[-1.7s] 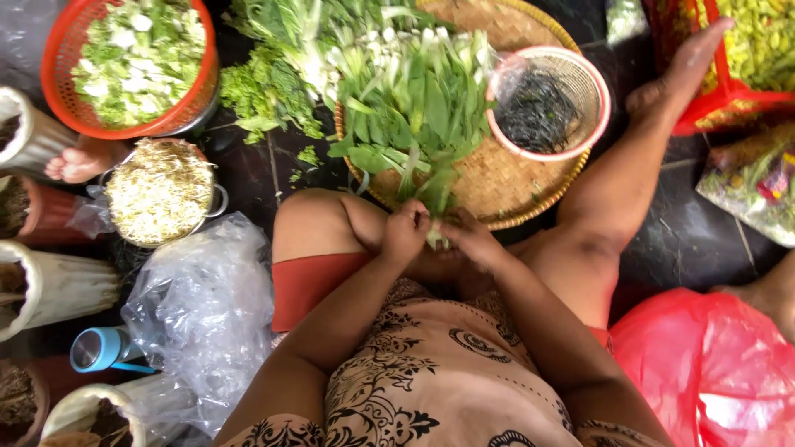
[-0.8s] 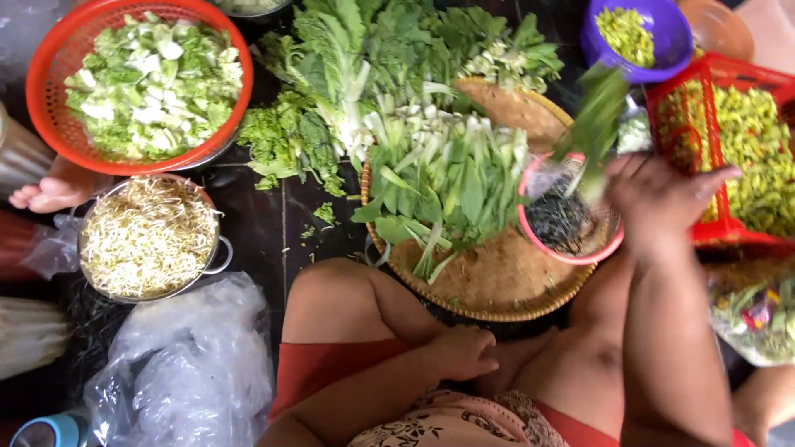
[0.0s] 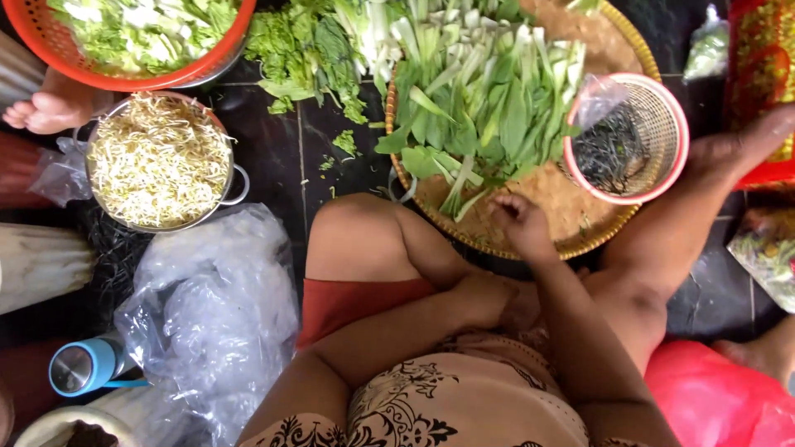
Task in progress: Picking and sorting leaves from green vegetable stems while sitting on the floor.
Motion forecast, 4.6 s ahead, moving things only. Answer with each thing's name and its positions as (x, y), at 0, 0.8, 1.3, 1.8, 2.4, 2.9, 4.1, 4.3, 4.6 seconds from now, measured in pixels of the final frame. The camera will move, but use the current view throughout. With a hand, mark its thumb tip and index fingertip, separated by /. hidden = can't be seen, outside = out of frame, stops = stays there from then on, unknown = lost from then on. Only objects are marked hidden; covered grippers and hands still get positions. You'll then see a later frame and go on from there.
bunch of leafy greens: hidden hidden hidden hidden hidden (474, 67) (504, 193) (520, 196) (535, 204)
left hand: (515, 316)/(503, 302) (532, 291)/(540, 283) (545, 259)/(552, 259) (556, 253)/(556, 245) (553, 253)/(548, 241) (555, 253)/(552, 236) (513, 215)/(498, 207) (533, 217)/(502, 213) (561, 223)/(520, 219)
right hand: (496, 206)/(497, 199) (598, 64)/(608, 40) (597, 13)/(604, 15) outside (475, 52)/(457, 44) (522, 41)/(510, 38) (578, 215)/(574, 214) (532, 238)/(531, 235) (535, 243)/(535, 245)

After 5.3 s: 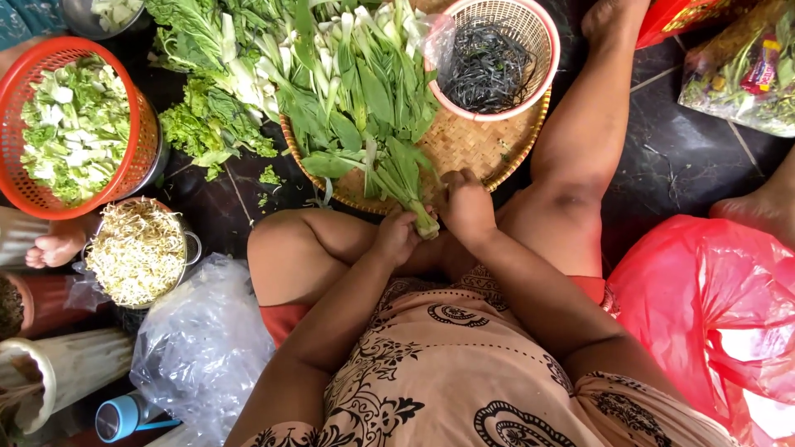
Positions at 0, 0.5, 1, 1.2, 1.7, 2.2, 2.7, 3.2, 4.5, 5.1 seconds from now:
bunch of leafy greens: (405, 184) (405, 174) (444, 182) (443, 172) (448, 169) (424, 156) (403, 128) (380, 124) (438, 183) (422, 180)
thin black tie: hidden hidden hidden hidden hidden hidden (490, 40) (426, 169) hidden hidden
left hand: (416, 212)/(418, 199) (415, 203)/(420, 200) (444, 213)/(442, 216) (450, 223)/(449, 218) (436, 212)/(440, 214) (421, 199)/(429, 208) (416, 190)/(435, 180) (388, 180)/(401, 167) (424, 234)/(416, 226) (417, 220)/(403, 208)
right hand: (441, 200)/(444, 187) (417, 213)/(417, 201) (422, 194)/(435, 211) (426, 195)/(435, 208) (427, 176)/(440, 196) (457, 90)/(457, 81) (496, 29)/(492, 24) (444, 160)/(443, 154) (399, 224)/(398, 223) (404, 212)/(403, 209)

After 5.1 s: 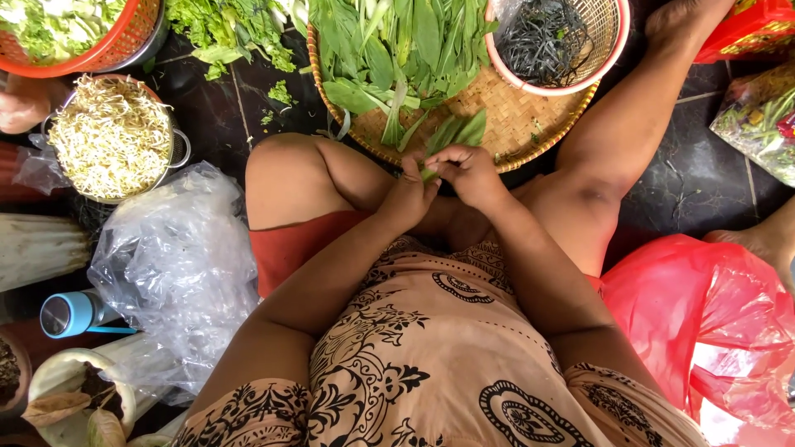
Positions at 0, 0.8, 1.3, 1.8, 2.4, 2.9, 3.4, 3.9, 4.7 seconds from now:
bunch of leafy greens: (455, 139) (483, 157) (469, 148) (461, 146) (461, 134) (456, 140) (443, 139) (463, 134) (474, 155)
left hand: (436, 180)/(423, 165) (440, 179)/(439, 176) (430, 169)/(431, 171) (426, 171)/(428, 171) (430, 168)/(429, 154) (434, 177)/(426, 181) (442, 183)/(441, 185) (438, 177)/(437, 172) (431, 169)/(437, 168)
right hand: (429, 167)/(429, 164) (431, 164)/(433, 156) (434, 173)/(432, 166) (431, 168)/(428, 163) (442, 168)/(436, 170) (442, 172)/(438, 167) (454, 165)/(452, 165) (443, 173)/(440, 171) (437, 177)/(431, 161)

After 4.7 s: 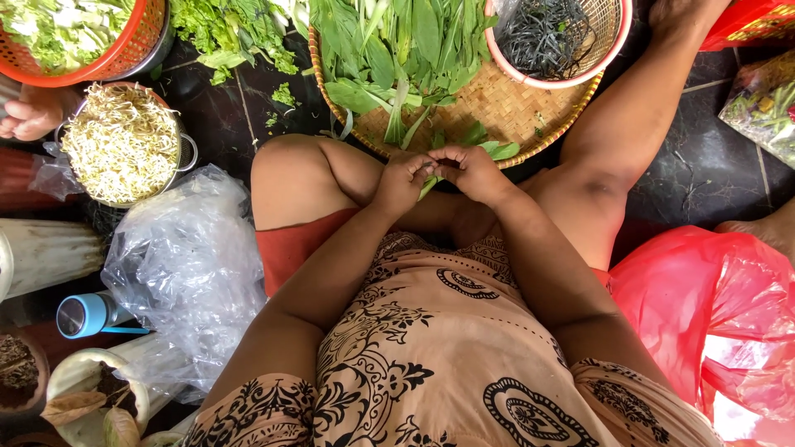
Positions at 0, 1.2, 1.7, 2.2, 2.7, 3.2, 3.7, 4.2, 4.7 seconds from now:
bunch of leafy greens: (470, 149) (472, 157) (473, 155) (460, 156) (450, 150) (444, 123) (391, 62) outside hidden
thin black tie: hidden hidden hidden (431, 168) (427, 166) (418, 154) (399, 109) hidden hidden
left hand: (427, 165)/(433, 163) (419, 166)/(410, 148) (419, 164)/(415, 151) (430, 162)/(426, 155) (426, 165)/(416, 167) (405, 151)/(405, 151) (390, 125)/(393, 123) (403, 127)/(407, 112) (408, 128)/(415, 117)
right hand: (433, 172)/(426, 157) (429, 166)/(429, 160) (427, 169)/(426, 164) (437, 164)/(428, 165) (450, 154)/(450, 156) (460, 138)/(475, 125) (401, 132)/(415, 112) outside outside

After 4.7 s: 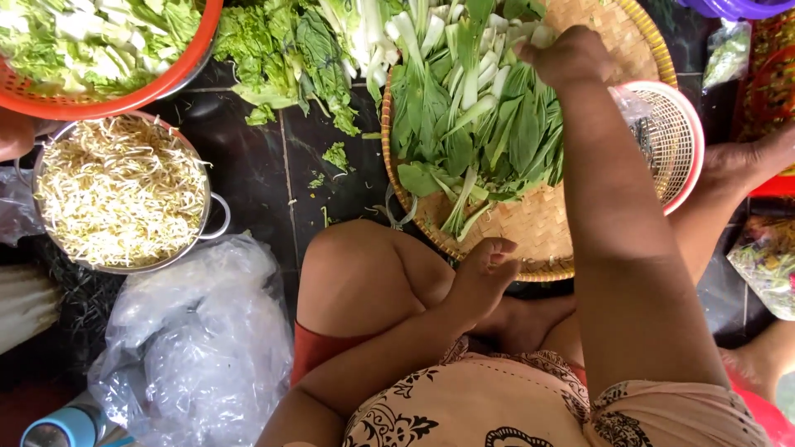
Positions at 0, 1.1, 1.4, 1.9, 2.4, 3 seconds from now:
bunch of leafy greens: (537, 112) (541, 100) (568, 114) (508, 225) (485, 225) (516, 219)
left hand: (514, 268)/(514, 249) (521, 274)/(524, 262) (519, 271)/(522, 266) (508, 245)/(535, 240) (507, 265)/(487, 243) (505, 270)/(506, 241)
right hand: (519, 50)/(561, 66) (555, 53)/(571, 41) (623, 62)/(637, 36) (514, 285)/(532, 281) (500, 293)/(518, 272) (530, 276)/(533, 264)

